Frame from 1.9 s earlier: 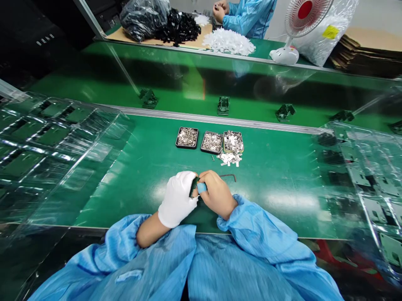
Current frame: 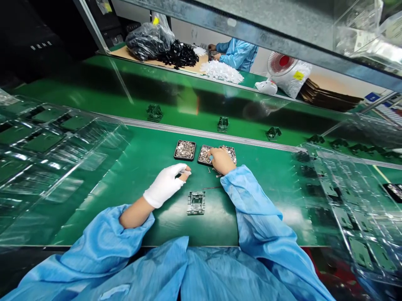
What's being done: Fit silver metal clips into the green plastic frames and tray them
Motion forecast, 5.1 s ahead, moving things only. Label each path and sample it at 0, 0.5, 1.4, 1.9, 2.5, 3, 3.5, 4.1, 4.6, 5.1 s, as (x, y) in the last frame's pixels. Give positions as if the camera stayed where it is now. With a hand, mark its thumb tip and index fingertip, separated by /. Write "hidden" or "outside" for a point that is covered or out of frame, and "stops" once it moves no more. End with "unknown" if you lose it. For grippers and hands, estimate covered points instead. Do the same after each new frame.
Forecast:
left hand: (190, 173)/(189, 175) (191, 175)/(191, 175) (191, 175)/(189, 180) (197, 210)/(193, 183) (193, 204)/(192, 189) (194, 203)/(193, 189) (189, 198)/(186, 205) (192, 192)/(192, 184) (187, 203)/(186, 183) (188, 204)/(186, 185)
right hand: (215, 158)/(208, 157) (214, 159)/(207, 159) (195, 177)/(193, 180) (207, 183)/(206, 186) (200, 195)/(199, 198) (202, 195)/(197, 197) (198, 200)/(192, 201) (204, 193)/(200, 194) (216, 187)/(210, 187) (210, 196)/(202, 194)

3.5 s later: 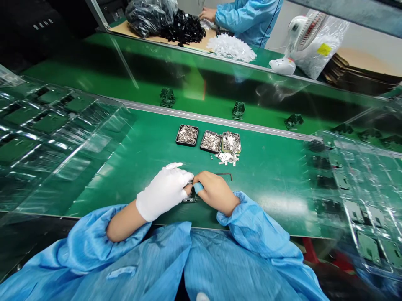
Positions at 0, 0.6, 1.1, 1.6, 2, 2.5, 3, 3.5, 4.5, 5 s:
left hand: (189, 183)/(187, 190) (192, 178)/(193, 170) (188, 188)/(187, 169) (189, 189)/(188, 171) (189, 188)/(188, 172) (188, 188)/(189, 171) (188, 189)/(190, 172) (189, 188)/(190, 172) (196, 195)/(199, 171) (197, 172)/(198, 174)
right hand: (199, 185)/(193, 186) (205, 179)/(201, 180) (218, 174)/(213, 174) (212, 182)/(204, 180) (213, 184)/(204, 182) (215, 187)/(205, 186) (216, 188)/(206, 187) (215, 187)/(207, 185) (234, 163)/(228, 161) (208, 168)/(208, 168)

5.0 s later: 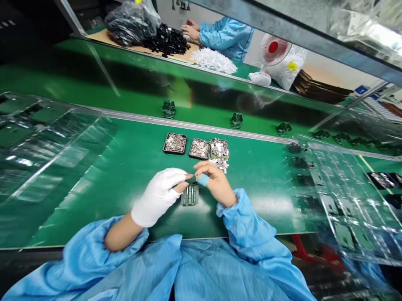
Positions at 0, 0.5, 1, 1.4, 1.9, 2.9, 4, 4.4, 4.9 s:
left hand: (187, 181)/(188, 182) (185, 183)/(183, 186) (186, 186)/(191, 183) (187, 185)/(191, 183) (189, 183)/(189, 176) (171, 168)/(169, 155) (99, 73)/(85, 64) outside outside
right hand: (198, 175)/(197, 175) (193, 181)/(191, 184) (193, 186)/(189, 187) (194, 187)/(190, 188) (192, 185)/(190, 182) (184, 176)/(185, 161) (197, 191)/(187, 187) (200, 190)/(189, 186) (203, 188)/(192, 184)

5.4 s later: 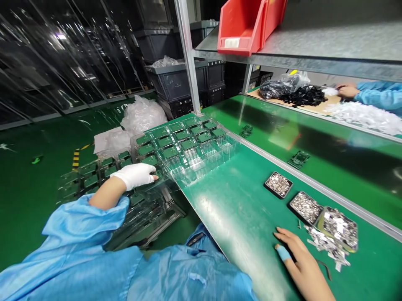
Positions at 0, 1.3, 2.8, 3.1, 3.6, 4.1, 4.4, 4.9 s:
right hand: (284, 252)/(274, 236) (267, 242)/(274, 220) (281, 240)/(284, 220) (299, 234)/(302, 224) (303, 236)/(302, 234) (304, 238)/(303, 236) (308, 240)/(306, 239) (309, 241)/(305, 240)

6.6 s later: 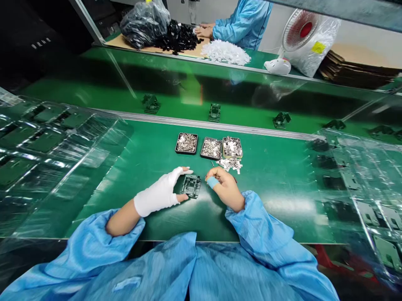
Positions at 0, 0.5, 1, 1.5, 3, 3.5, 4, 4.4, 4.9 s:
left hand: (189, 195)/(191, 171) (194, 192)/(193, 175) (201, 196)/(199, 180) (200, 196)/(200, 179) (200, 191)/(201, 178) (197, 182)/(200, 176) (197, 181)/(200, 176) (198, 184)/(200, 177) (198, 184)/(200, 180)
right hand: (208, 178)/(208, 179) (208, 178)/(208, 180) (205, 185)/(202, 187) stops

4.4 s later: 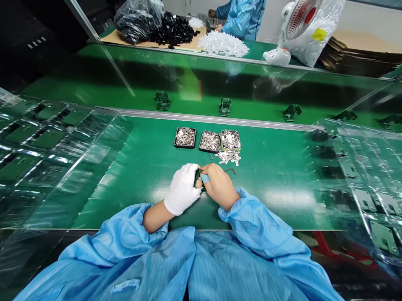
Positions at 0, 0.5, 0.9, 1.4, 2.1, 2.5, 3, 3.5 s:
left hand: (197, 177)/(199, 169) (197, 176)/(199, 172) (201, 181)/(200, 169) (199, 177)/(200, 172) (197, 174)/(196, 169) (192, 163)/(192, 163) stops
right hand: (207, 177)/(201, 177) (203, 177)/(199, 178) (206, 175)/(200, 172) (207, 178)/(198, 172) (210, 169)/(204, 165) (217, 144)/(212, 145) (216, 143)/(212, 144) (216, 140)/(212, 140)

